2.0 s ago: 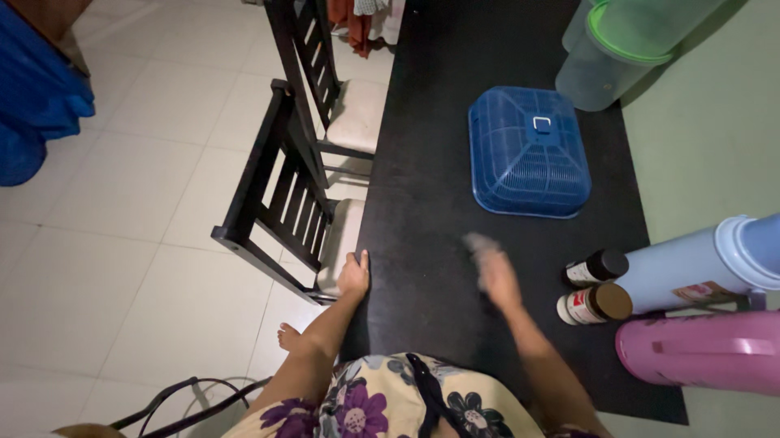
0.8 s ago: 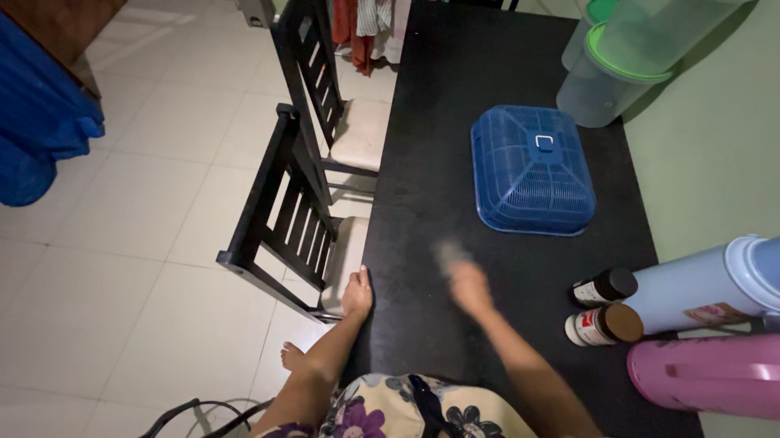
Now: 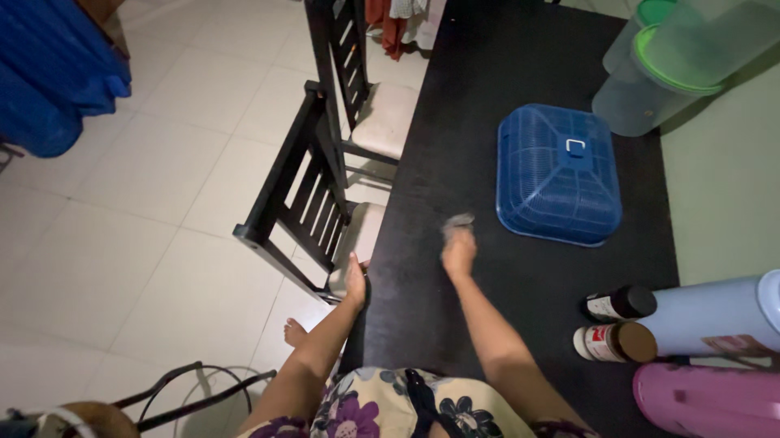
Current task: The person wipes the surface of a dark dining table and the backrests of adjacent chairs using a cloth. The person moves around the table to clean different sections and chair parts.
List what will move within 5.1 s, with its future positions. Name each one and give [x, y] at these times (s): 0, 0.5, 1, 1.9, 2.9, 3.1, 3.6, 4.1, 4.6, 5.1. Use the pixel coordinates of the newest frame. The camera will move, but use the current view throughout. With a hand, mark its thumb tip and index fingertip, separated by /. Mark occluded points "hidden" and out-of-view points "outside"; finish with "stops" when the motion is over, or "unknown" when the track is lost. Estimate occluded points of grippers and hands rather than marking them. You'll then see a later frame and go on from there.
gray cleaning cloth: [457, 226] [455, 235] [519, 259] [380, 341] [473, 338] [406, 335] [474, 353] [579, 423] [571, 412] [525, 311]
left hand: [351, 249]/[370, 260] [354, 257]/[371, 265] [353, 265]/[369, 271] [384, 329]/[395, 300] [391, 318]/[396, 300] [399, 311]/[400, 297] [453, 347]/[459, 321] [459, 368]/[471, 339] [462, 373]/[466, 343] [366, 330]/[348, 309]
right hand: [447, 236]/[445, 229] [447, 246]/[444, 238] [502, 268]/[508, 258] [400, 361]/[404, 352] [446, 357]/[457, 340] [415, 366]/[413, 346] [470, 390]/[475, 367] [555, 425]/[572, 415] [544, 424]/[559, 411] [513, 325]/[522, 310]

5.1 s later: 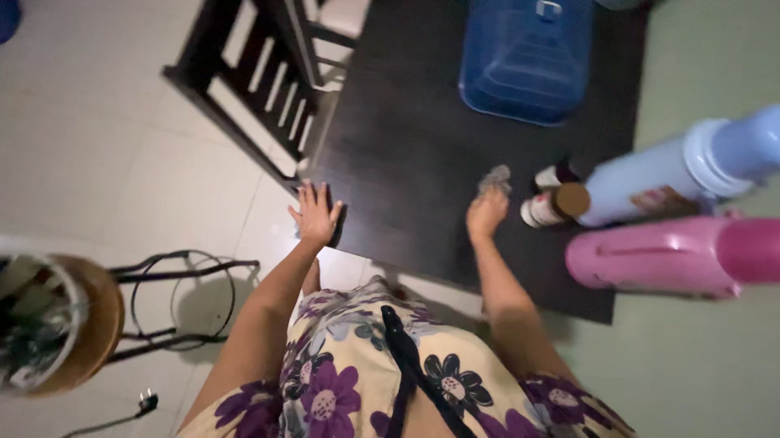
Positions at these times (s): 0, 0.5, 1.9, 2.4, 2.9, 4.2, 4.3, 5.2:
gray cleaning cloth: [494, 183] [413, 143] [325, 113] [296, 55] [294, 80] [300, 84] [294, 103] [289, 96]
left hand: [340, 203]/[322, 185] [306, 194]/[317, 204] [233, 159]/[244, 162] [208, 26]/outside [207, 27]/outside [194, 45]/[184, 6] [196, 44]/[186, 7] [182, 29]/outside
right hand: [481, 196]/[491, 181] [421, 153]/[418, 152] [314, 91]/[319, 99] [292, 46]/[295, 30] [289, 82]/[291, 60] [302, 75]/[304, 63] [293, 91]/[295, 81] [286, 69]/[273, 75]

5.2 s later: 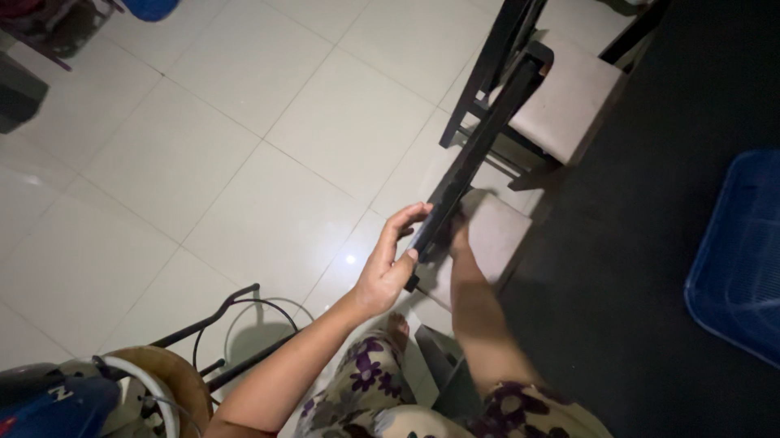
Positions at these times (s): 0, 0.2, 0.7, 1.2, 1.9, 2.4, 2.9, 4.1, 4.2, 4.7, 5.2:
gray cleaning cloth: [444, 234] [431, 254] [497, 172] [414, 219] [442, 223] [416, 244] [464, 160] [515, 74] [499, 73] [514, 108] [512, 136]
left hand: [412, 254]/[418, 203] [410, 258]/[416, 209] [420, 268]/[417, 226] [414, 256]/[400, 215] [372, 234]/[361, 212] [336, 217]/[340, 201] [438, 257]/[414, 221] [486, 203]/[474, 147] [487, 199]/[474, 141] [470, 190]/[470, 146] [471, 129]/[480, 113]
right hand: [451, 203]/[432, 204] [440, 226]/[431, 227] [471, 197]/[494, 175] [436, 234]/[436, 201] [429, 214]/[431, 193] [405, 250]/[409, 221] [449, 160]/[469, 129] [516, 53]/[539, 37] [490, 76]/[514, 44] [515, 87]/[507, 73] [513, 120]/[505, 110]

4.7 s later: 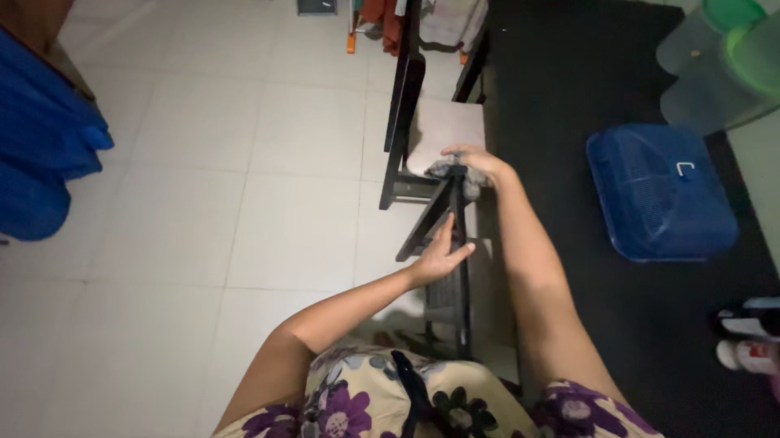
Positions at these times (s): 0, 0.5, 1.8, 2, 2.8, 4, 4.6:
gray cleaning cloth: [461, 175] [474, 196] [450, 211] [444, 163] [444, 72] [435, 22] [417, 58]
left hand: [470, 248]/[448, 215] [445, 205]/[442, 190] [430, 167]/[432, 167] [427, 159]/[432, 158] [394, 135]/[397, 132] [417, 24]/[413, 13] outside
right hand: [455, 163]/[442, 155] [468, 185]/[456, 179] [444, 195]/[436, 192] [440, 135]/[441, 133] [441, 65]/[450, 32] [442, 13]/[433, 11] [431, 27]/[428, 31]

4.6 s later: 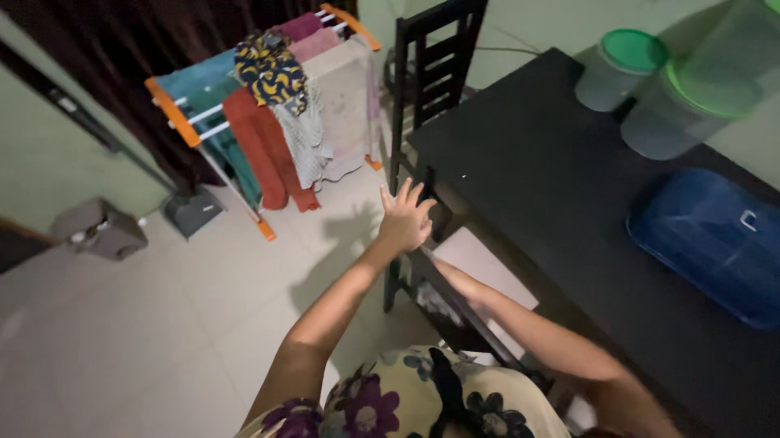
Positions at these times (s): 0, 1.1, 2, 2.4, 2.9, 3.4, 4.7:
gray cleaning cloth: [436, 302] [459, 337] [464, 338] [469, 343] [464, 337] [439, 320] [472, 311]
left hand: [429, 224]/[433, 201] [434, 232]/[433, 213] [438, 227]/[434, 213] [436, 229]/[434, 215] [440, 228]/[436, 211] [442, 233]/[436, 216] [446, 231]/[444, 212]
right hand: [431, 261]/[418, 255] [450, 296]/[448, 282] [457, 293]/[450, 275] [472, 310]/[466, 287] [466, 297]/[457, 276] [457, 291]/[450, 269] [484, 292]/[476, 282]

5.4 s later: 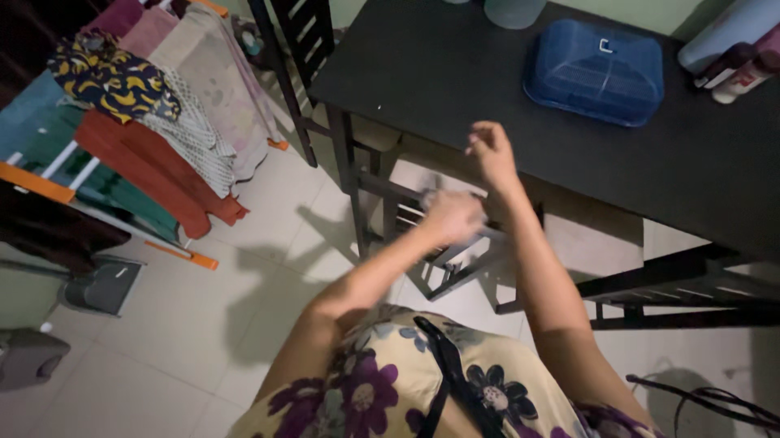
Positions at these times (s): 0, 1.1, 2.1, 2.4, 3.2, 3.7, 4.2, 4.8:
gray cleaning cloth: [439, 198] [497, 223] [388, 185] [401, 181] [339, 113] [379, 103] [401, 52] [421, 1]
left hand: [475, 221]/[474, 210] [501, 236]/[499, 220] [388, 188]/[389, 177] [391, 176]/[398, 184] [355, 115]/[347, 111] [391, 121]/[395, 99] [407, 70]/[411, 51] [427, 11]/outside
right hand: [471, 145]/[472, 133] [524, 195]/[526, 189] [459, 177]/[462, 173] [427, 165]/[430, 163] [419, 118]/[424, 111] [421, 119]/[428, 106] [424, 63]/[433, 57] [426, 49]/[436, 45]

